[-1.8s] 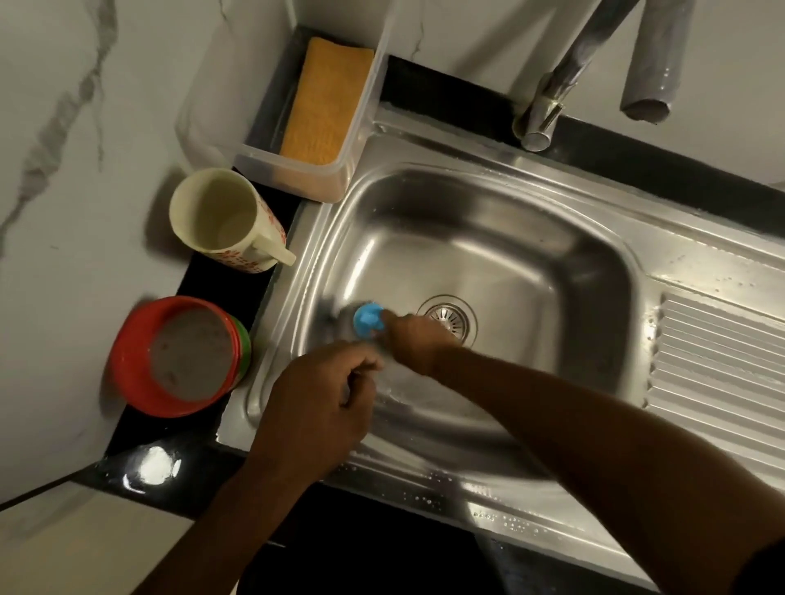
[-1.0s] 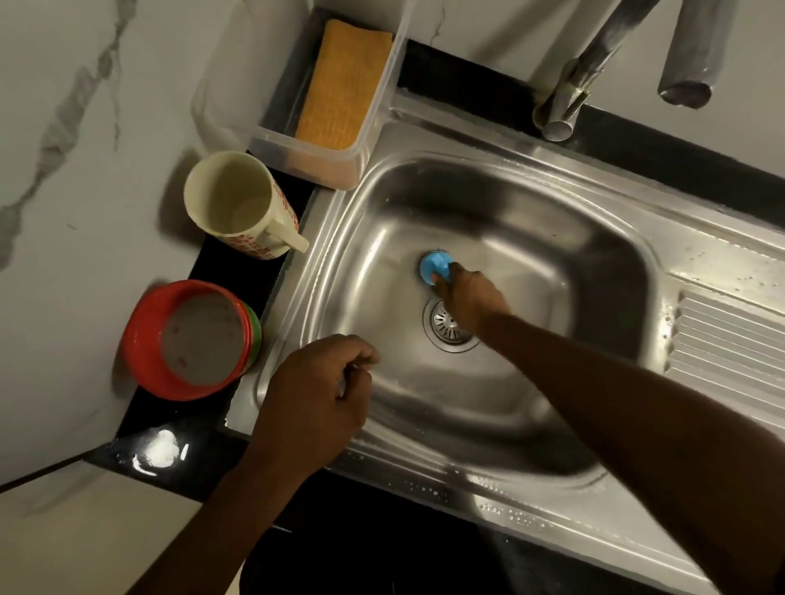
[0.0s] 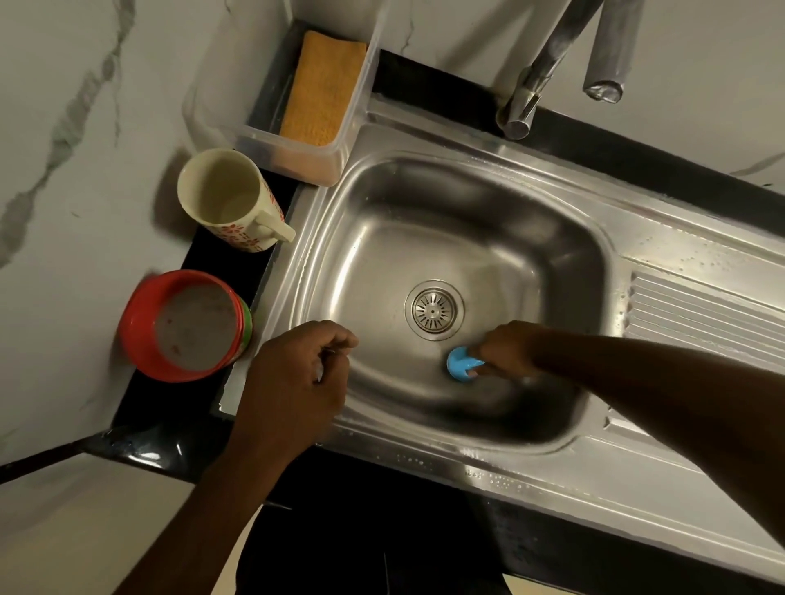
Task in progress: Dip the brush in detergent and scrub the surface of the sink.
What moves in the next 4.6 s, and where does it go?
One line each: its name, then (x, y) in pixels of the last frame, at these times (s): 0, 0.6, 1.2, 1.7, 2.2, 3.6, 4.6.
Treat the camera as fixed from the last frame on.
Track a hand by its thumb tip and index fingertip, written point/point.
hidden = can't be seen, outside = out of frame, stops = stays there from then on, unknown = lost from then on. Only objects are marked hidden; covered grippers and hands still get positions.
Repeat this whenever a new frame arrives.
blue dish brush: (465, 363) (483, 312) (493, 340) (484, 383) (476, 384) (408, 342) (487, 394)
left hand: (343, 346)/(355, 340) (349, 341)/(364, 336) (361, 336)/(374, 332) (358, 342)/(372, 337) (338, 341)/(353, 341) (327, 359)/(342, 358) (338, 365)/(355, 364)
right hand: (477, 372)/(482, 362) (483, 320)/(489, 310) (492, 349)/(496, 339) (424, 377)/(431, 373) (425, 376)/(427, 378) (398, 337)/(392, 342) (497, 409)/(495, 398)

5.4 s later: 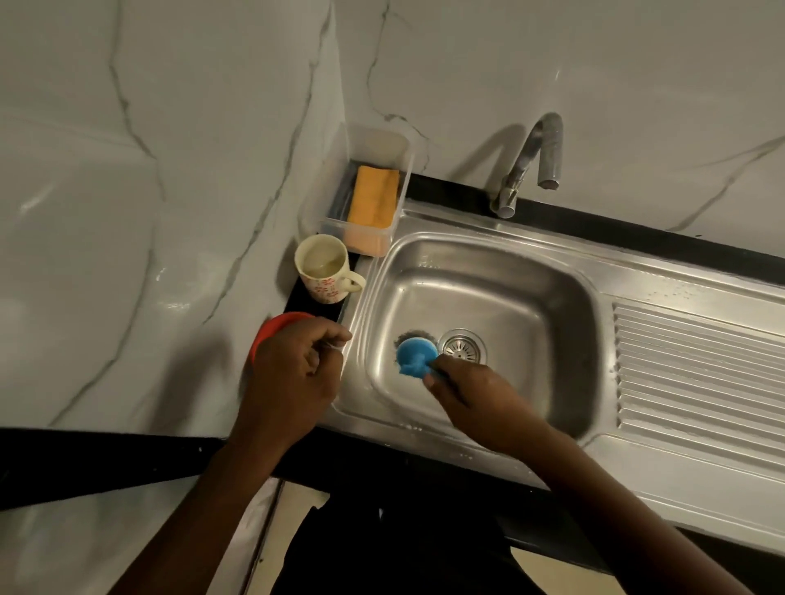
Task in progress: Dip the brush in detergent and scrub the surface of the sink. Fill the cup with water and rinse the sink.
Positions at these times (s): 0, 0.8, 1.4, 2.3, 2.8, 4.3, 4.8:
blue dish brush: (423, 361) (271, 455) (280, 452) stops
cream mug with red flowers: (325, 269) (325, 269) (325, 269) (352, 276) (517, 278) (524, 241) (529, 245)
left hand: (336, 343)/(350, 339) (266, 367)/(280, 361) (273, 366)/(292, 355) (323, 318)/(338, 310) (484, 231)/(505, 198) (492, 253)/(507, 255) (508, 241)/(519, 245)
right hand: (428, 377)/(434, 384) (269, 454)/(270, 435) (337, 314)/(335, 314) (374, 263)/(379, 293) (543, 268)/(535, 300) (551, 223)/(540, 258) (555, 230)/(544, 261)

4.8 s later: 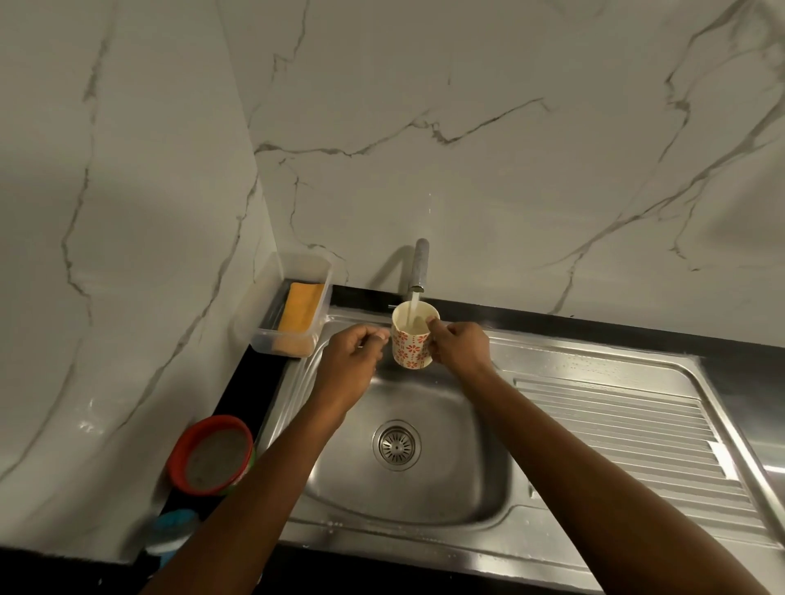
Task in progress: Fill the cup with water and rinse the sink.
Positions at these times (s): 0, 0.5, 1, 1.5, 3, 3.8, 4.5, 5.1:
cream mug with red flowers: (415, 335) (414, 334) (413, 334) (414, 335) (299, 464) (298, 466) (311, 422) (326, 392)
left hand: (382, 333)/(391, 335) (390, 336)/(398, 339) (386, 336)/(393, 339) (388, 338)/(395, 341) (313, 523)/(264, 492) (314, 501)/(281, 466) (316, 464)/(290, 424) (317, 419)/(307, 375)
right hand: (431, 321)/(428, 346) (431, 319)/(428, 347) (430, 319)/(426, 345) (431, 320)/(427, 346) (306, 438)/(336, 451) (297, 439)/(332, 448) (311, 396)/(344, 414) (325, 369)/(353, 389)

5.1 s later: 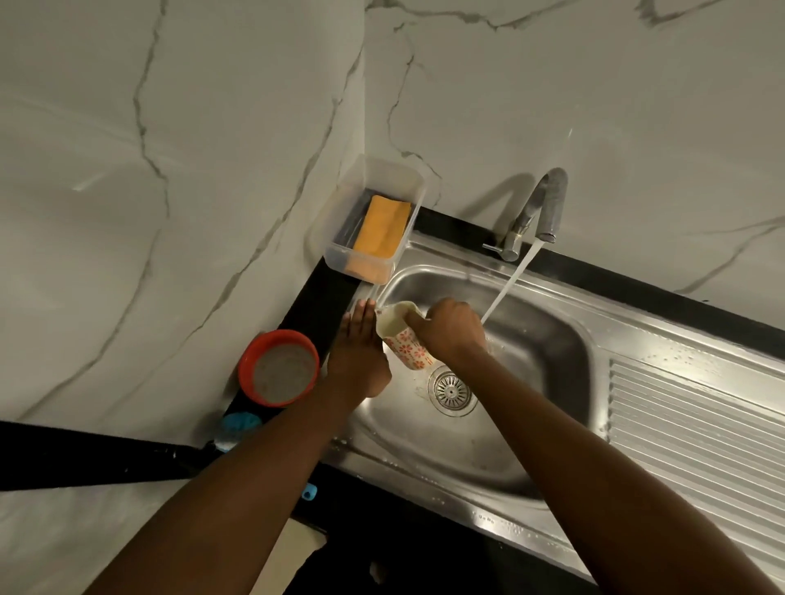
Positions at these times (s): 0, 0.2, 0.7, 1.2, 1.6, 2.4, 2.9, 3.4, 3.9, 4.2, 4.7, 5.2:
cream mug with red flowers: (404, 334) (409, 336) (414, 301) (460, 359) (553, 332) (564, 340) (570, 346) (566, 305) (642, 332) (641, 323) (656, 330) (705, 381)
left hand: (383, 354)/(379, 306) (380, 347)/(380, 299) (395, 335)/(402, 293) (410, 325)/(413, 275) (440, 317)/(450, 266) (451, 319)/(459, 264) (451, 317)/(458, 286) (535, 353)/(534, 307) (596, 340)/(557, 303) (555, 321)/(526, 287) (619, 355)/(613, 319) (622, 403)/(616, 365)
right hand: (404, 306)/(430, 335) (415, 311)/(433, 347) (423, 286)/(433, 309) (483, 362)/(473, 382) (571, 324)/(568, 343) (576, 317)/(583, 334) (590, 329)/(589, 345) (577, 287)/(584, 296) (650, 308)/(659, 316) (651, 307)/(658, 312) (658, 315)/(671, 311) (719, 358)/(721, 376)

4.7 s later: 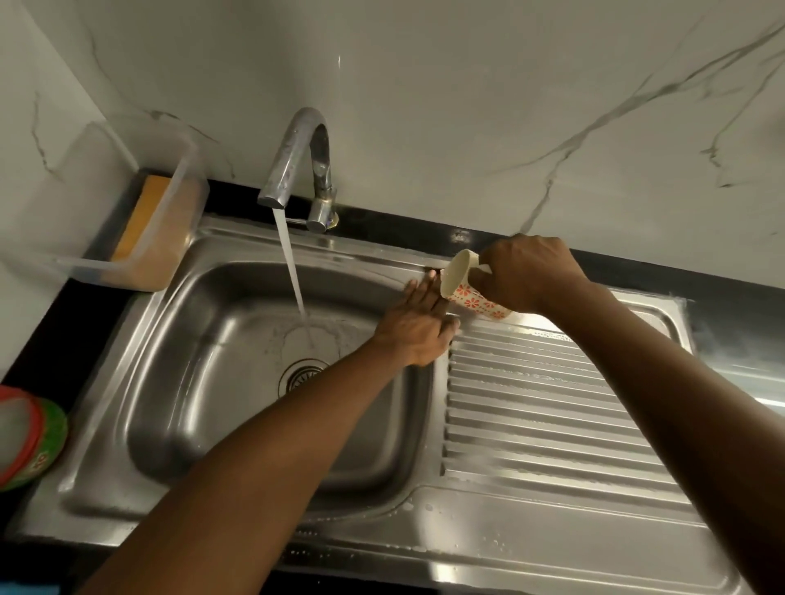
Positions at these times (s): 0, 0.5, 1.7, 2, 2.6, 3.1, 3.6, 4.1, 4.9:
cream mug with red flowers: (472, 286) (517, 336) (476, 467) (472, 409) (280, 282) (267, 264) (267, 263) (265, 268) (271, 266)
left hand: (455, 317)/(449, 278) (457, 371)/(454, 329) (435, 500)/(447, 448) (396, 485)/(402, 473) (224, 366)/(248, 361) (203, 363)/(224, 360) (204, 355)/(224, 351) (210, 350)/(229, 344) (211, 352)/(228, 343)
right hand: (469, 269)/(487, 261) (527, 307)/(530, 327) (478, 462)/(515, 474) (481, 400)/(491, 413) (307, 286)/(291, 298) (300, 275)/(277, 280) (302, 278)/(277, 283) (303, 280)/(271, 288) (308, 280)/(276, 291)

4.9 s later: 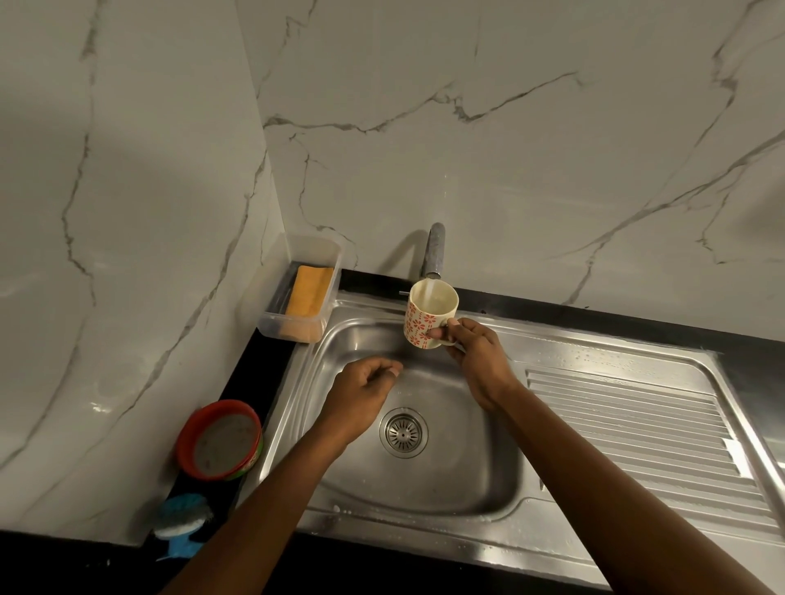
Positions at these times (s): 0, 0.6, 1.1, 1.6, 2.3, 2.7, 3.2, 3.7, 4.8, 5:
cream mug with red flowers: (430, 314) (430, 317) (429, 317) (433, 364) (378, 468) (353, 478) (367, 468) (385, 475) (469, 512) (468, 516)
left hand: (395, 369)/(403, 364) (394, 363)/(402, 359) (393, 364)/(400, 358) (357, 415)/(374, 407) (362, 540)/(342, 492) (349, 508)/(297, 483) (357, 515)/(318, 479) (363, 524)/(333, 487) (398, 564)/(374, 504) (427, 578)/(403, 511)
right hand: (452, 323)/(436, 329) (450, 327)/(433, 334) (449, 326)/(432, 333) (459, 377)/(442, 389) (405, 464)/(403, 485) (373, 466)/(381, 487) (381, 454)/(388, 478) (400, 456)/(406, 481) (486, 495)/(501, 524) (485, 502)/(501, 528)

